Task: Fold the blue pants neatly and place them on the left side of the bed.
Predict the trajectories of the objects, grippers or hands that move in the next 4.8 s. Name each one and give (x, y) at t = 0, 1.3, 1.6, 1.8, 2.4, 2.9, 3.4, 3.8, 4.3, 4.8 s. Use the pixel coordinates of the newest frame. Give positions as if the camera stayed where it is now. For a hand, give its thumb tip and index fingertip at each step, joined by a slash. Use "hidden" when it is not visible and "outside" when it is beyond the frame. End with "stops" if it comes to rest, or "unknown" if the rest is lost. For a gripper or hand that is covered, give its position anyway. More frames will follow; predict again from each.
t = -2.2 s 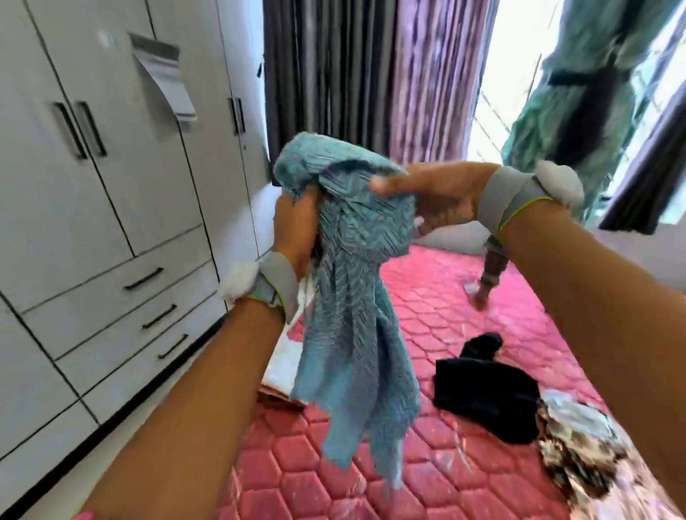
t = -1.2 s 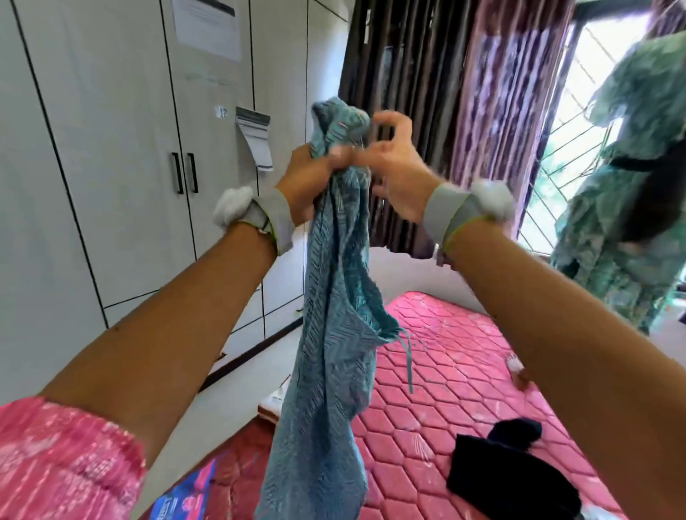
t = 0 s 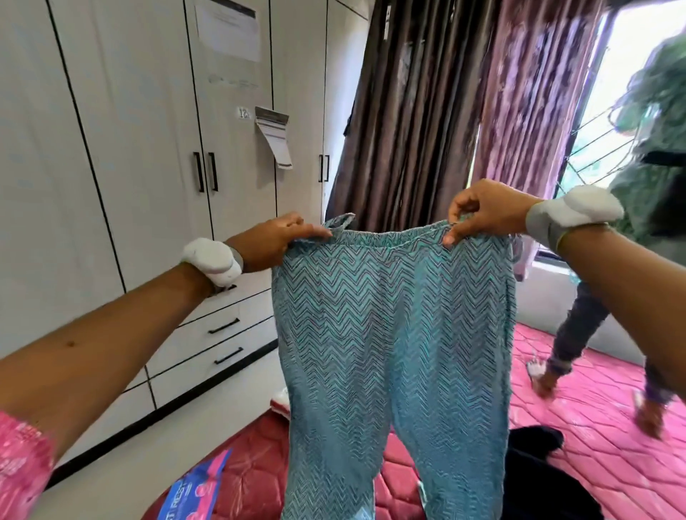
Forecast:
blue zigzag pants: (394, 359) (341, 312) (322, 326) (330, 332) (362, 325) (320, 326) (341, 284) (331, 288) (319, 288) (334, 352)
left hand: (301, 253)/(323, 237) (275, 147)/(269, 157) (314, 165)/(301, 162) (341, 151)/(325, 140) (344, 151)/(339, 165) (286, 154)/(285, 162) (292, 123)/(285, 121) (286, 128)/(275, 129) (282, 257)/(268, 250) unknown
right hand: (444, 243)/(456, 230) (444, 166)/(450, 168) (389, 171)/(385, 169) (349, 160)/(346, 162) (339, 156)/(344, 151) (338, 190)/(385, 181) (308, 132)/(339, 90) (282, 131)/(305, 116) (230, 113)/(273, 97) unknown

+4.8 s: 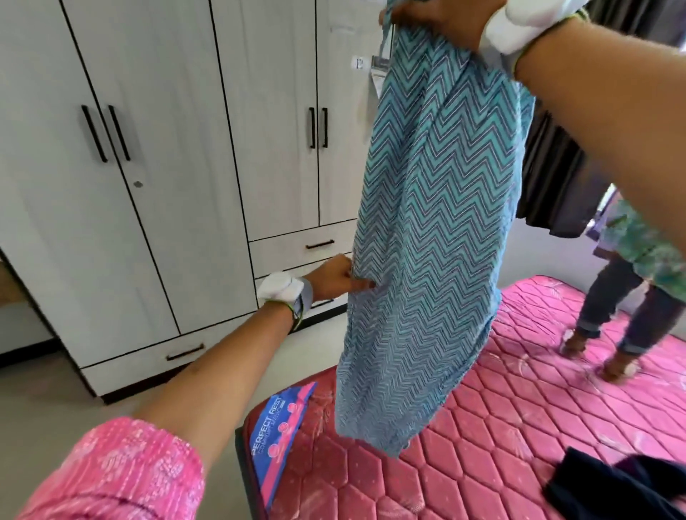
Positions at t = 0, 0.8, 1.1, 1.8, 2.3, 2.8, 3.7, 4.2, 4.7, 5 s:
blue zigzag pants: (430, 320) (437, 414) (456, 516) outside outside outside outside outside outside outside

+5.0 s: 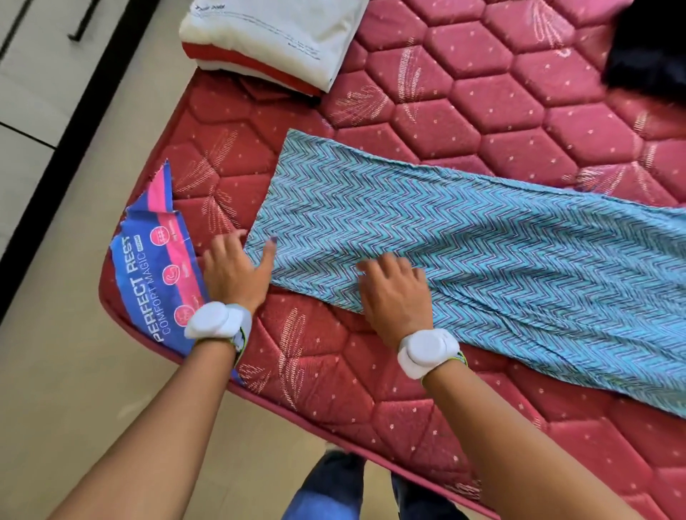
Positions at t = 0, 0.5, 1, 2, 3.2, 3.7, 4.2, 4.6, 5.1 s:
blue zigzag pants: (498, 268) (535, 276) outside outside (654, 273) (603, 250) (580, 240) (546, 241) (543, 220)
left hand: (264, 245)/(242, 241) (301, 192)/(298, 191) outside (620, 307)/(579, 272) (485, 162)/(480, 155) (628, 304)/(617, 262) (576, 213)/(576, 224) (563, 284)/(567, 237) (550, 173)/(555, 186)
right hand: (360, 281)/(367, 274) (490, 270)/(485, 265) unknown

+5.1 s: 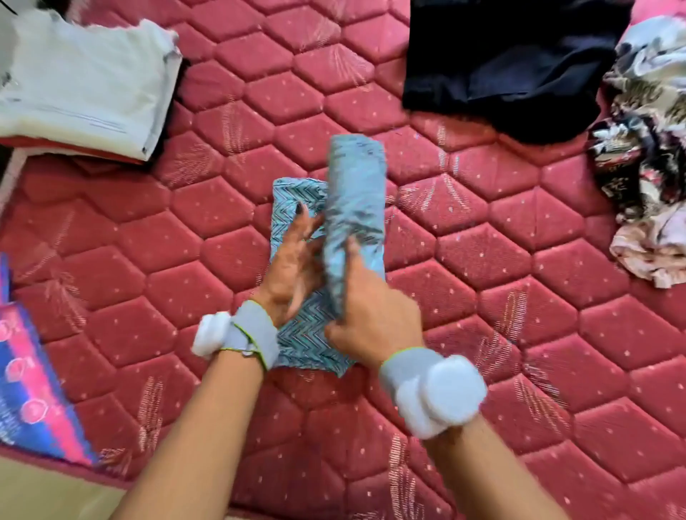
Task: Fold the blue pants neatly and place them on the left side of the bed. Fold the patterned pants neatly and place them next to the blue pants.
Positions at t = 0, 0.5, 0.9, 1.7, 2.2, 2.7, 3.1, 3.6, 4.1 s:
blue zigzag pants: (332, 252) (309, 265) (291, 265) (327, 272) (338, 273) (324, 280) (47, 266) (44, 223) (55, 212)
left hand: (320, 211)/(347, 216) (279, 233)/(256, 235) (308, 239)/(301, 211) (371, 335)/(341, 295) (381, 340)/(358, 295) (300, 273)/(282, 271) (2, 260)/(74, 246) (50, 251)/(54, 239) (73, 232)/(45, 206)
right hand: (340, 309)/(359, 234) (314, 289)/(332, 252) (313, 202)/(306, 198) (350, 211)/(358, 215) (368, 227)/(409, 214) (324, 284)/(350, 252) (50, 246)/(66, 217) (92, 221)/(110, 189) (113, 236)/(137, 204)

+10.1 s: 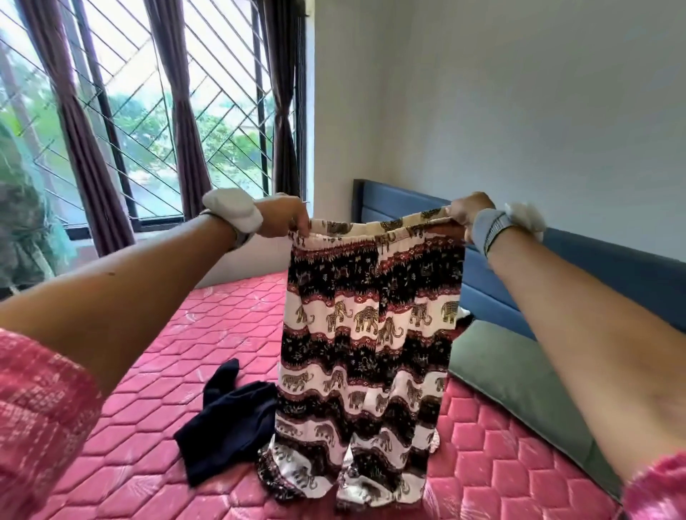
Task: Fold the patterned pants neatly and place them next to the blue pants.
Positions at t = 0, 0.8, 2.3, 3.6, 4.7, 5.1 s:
elephant-patterned pants: (364, 354) (364, 365) (380, 308) (363, 304) (378, 256) (372, 277)
left hand: (286, 222)/(305, 232) (326, 197)/(331, 193) (374, 163)/(384, 156) (338, 133)/(334, 128) (338, 262)/(329, 265) (309, 255)/(311, 267)
right hand: (446, 206)/(445, 207) (409, 290)/(394, 247) (382, 150)/(381, 160) (336, 133)/(369, 142) outside/(428, 11) (412, 50)/(428, 54)

